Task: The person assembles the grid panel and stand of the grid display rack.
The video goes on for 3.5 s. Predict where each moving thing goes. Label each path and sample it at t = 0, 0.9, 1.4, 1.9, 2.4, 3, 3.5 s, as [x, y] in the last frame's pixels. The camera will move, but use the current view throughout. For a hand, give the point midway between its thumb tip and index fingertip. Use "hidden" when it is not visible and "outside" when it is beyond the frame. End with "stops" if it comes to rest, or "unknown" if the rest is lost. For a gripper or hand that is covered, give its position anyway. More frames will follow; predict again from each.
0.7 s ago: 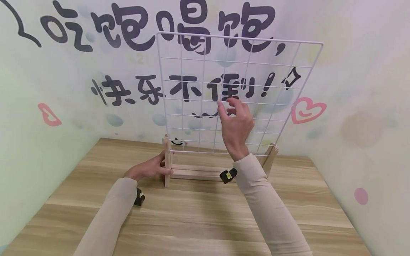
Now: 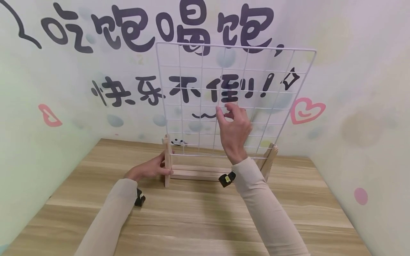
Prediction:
white wire grid panel: [227, 106] [225, 110] [224, 112] [224, 113] [226, 115] [222, 126] [222, 131]
left hand: [173, 160] [173, 108] [173, 109] [174, 110] [177, 111] [175, 124] [176, 129]
right hand: [220, 106] [220, 110] [256, 108] [287, 108] [287, 113] [279, 120] [277, 126]

